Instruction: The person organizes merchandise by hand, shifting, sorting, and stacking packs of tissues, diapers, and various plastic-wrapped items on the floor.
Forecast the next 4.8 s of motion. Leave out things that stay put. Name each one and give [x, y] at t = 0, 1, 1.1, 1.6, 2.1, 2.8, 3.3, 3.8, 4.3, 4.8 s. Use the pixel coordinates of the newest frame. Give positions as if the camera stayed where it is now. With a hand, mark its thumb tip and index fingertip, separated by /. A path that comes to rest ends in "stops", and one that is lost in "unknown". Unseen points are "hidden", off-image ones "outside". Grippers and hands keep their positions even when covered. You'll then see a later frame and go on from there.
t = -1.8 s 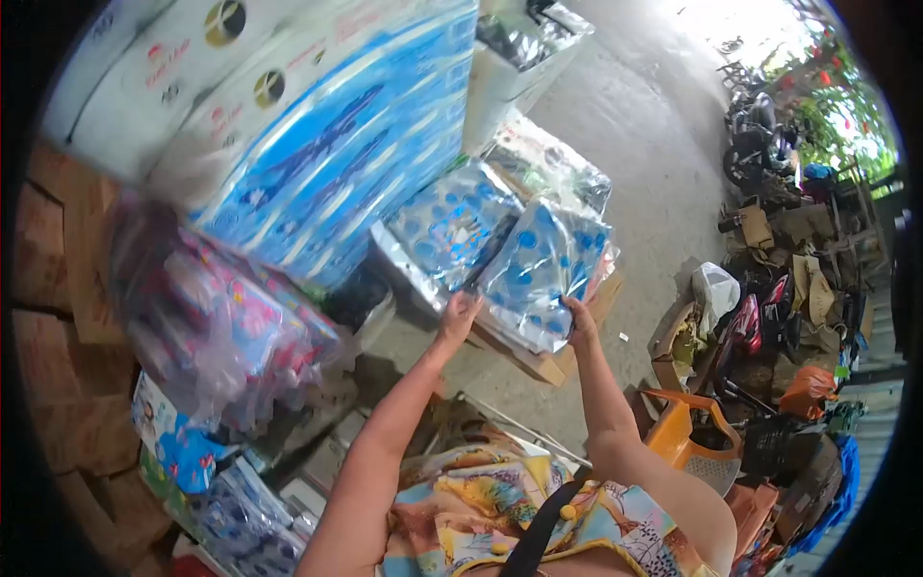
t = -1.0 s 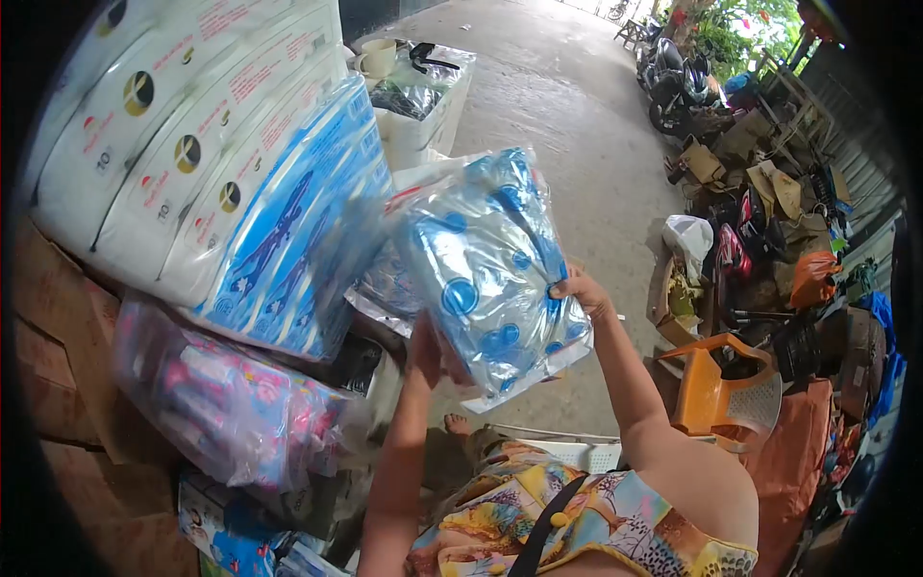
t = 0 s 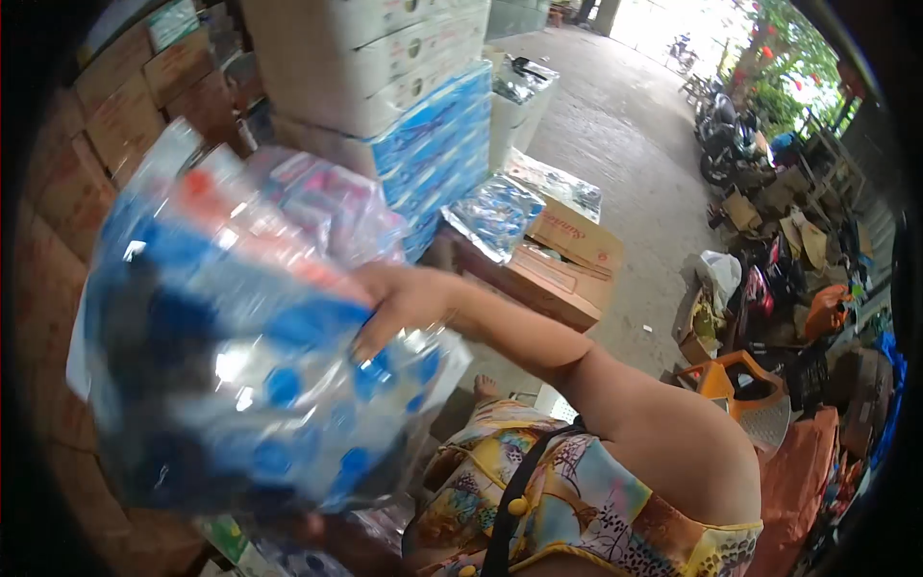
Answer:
stack of blue polka-dot plastic packets: [257, 339] [318, 524] [294, 513] [288, 495] stops
left hand: [268, 492]/[256, 469] outside/[323, 571] [303, 576]/[299, 559] [274, 533]/[287, 546] [272, 528]/[278, 549] [309, 461]/[293, 459] [425, 359]/[417, 357] [471, 269]/[470, 275] [482, 247]/[478, 253] [489, 241]/[490, 248]
right hand: [367, 364]/[323, 336] [296, 517]/[279, 515] [269, 508]/[260, 504] [268, 501]/[237, 483] [275, 519]/[251, 503] [325, 439]/[310, 421] [473, 284]/[475, 287] [517, 227]/[522, 244] [513, 218]/[511, 233] [510, 212]/[504, 221]

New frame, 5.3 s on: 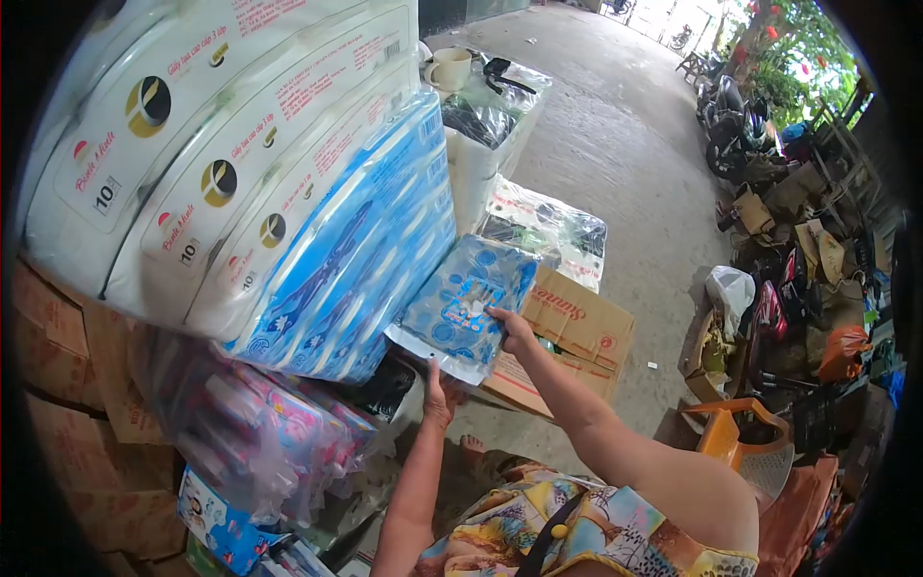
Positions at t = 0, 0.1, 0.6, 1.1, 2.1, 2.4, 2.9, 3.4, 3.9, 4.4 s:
stack of blue dotted packets with cartoon label: [466, 306] [465, 308] [493, 371] [301, 541] outside outside outside stops
left hand: [433, 361]/[451, 361] [420, 368]/[440, 367] [403, 432]/[441, 413] outside outside outside outside outside stops
right hand: [489, 308]/[485, 309] [492, 308]/[488, 307] [557, 392]/[542, 368] outside/[346, 538] outside outside outside outside [326, 550]/[320, 553] [254, 547]/[259, 533]

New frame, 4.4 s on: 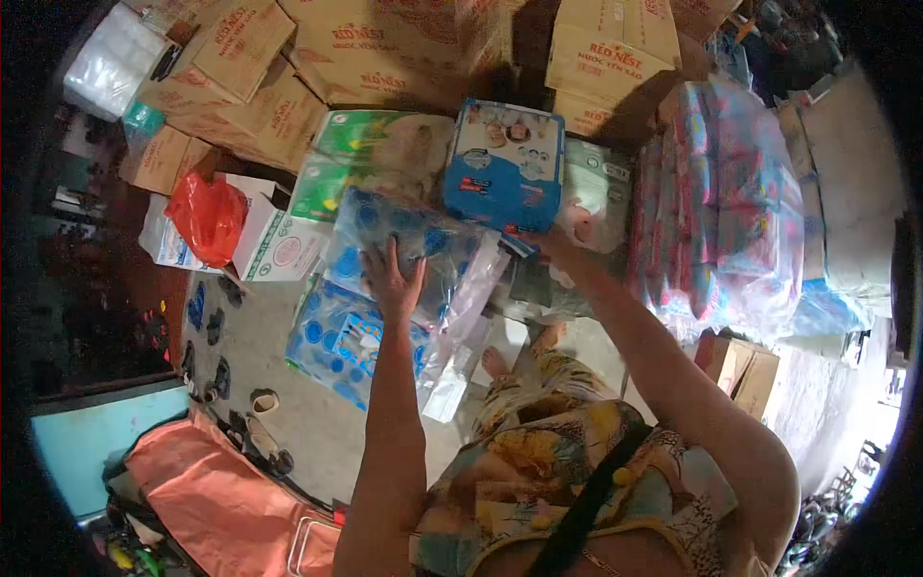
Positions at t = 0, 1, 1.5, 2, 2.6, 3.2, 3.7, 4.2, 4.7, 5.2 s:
stack of blue polka-dot plastic packets: [411, 260] [408, 257] [402, 253] [403, 262] [407, 258] [412, 255] [413, 252] [408, 251] [398, 238] [398, 238]
blue diaper pack: [505, 166] [534, 179] [510, 155] [401, 117] [402, 137] stops
right hand: [532, 230]/[532, 226] [582, 186]/[583, 174] [542, 150]/[541, 131] [412, 139]/[416, 142] [511, 229]/[506, 229] [501, 234]/[504, 242] [498, 253]/[502, 251] [503, 249]/[505, 233] [547, 248]/[542, 238] [549, 228]/[552, 232]

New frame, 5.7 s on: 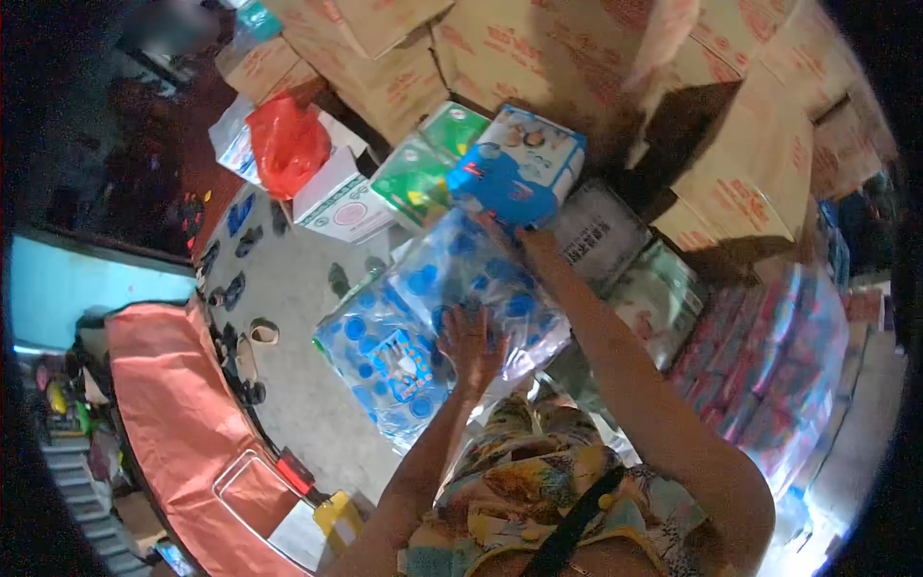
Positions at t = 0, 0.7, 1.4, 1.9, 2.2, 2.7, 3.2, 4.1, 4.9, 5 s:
blue diaper pack: [516, 166] [497, 153] [637, 245] [772, 148] [775, 150] stops
left hand: [505, 336]/[481, 308] [505, 336]/[488, 306] [537, 285]/[582, 291] [705, 156]/[714, 170] [606, 331]/[607, 339] [596, 311]/[595, 298] [562, 309]/[554, 303] stops
right hand: [514, 234]/[521, 232] [544, 124]/[535, 120] [737, 252]/[726, 242] [801, 175]/[794, 184] [798, 183]/[791, 181] [620, 305]/[621, 303] [565, 324]/[565, 300] [593, 286]/[575, 276] [595, 274]/[575, 271] [595, 274]/[578, 270]

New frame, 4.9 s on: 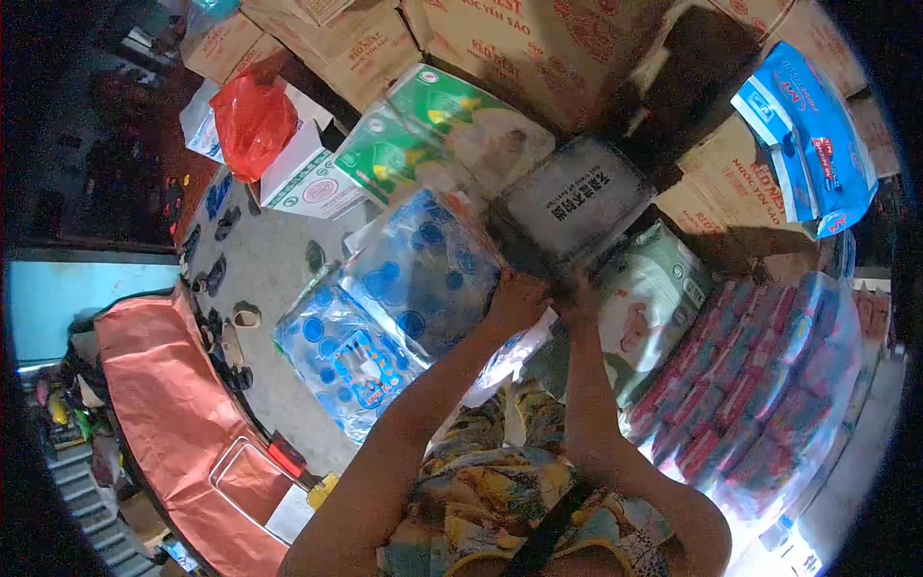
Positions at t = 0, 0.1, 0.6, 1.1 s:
grey wrapped box with black lettering: [573, 206] [574, 205] [588, 204] [588, 186]
right hand: [584, 262]/[562, 256] [584, 262]/[564, 255] [619, 273]/[600, 249] [673, 349]/[622, 320]

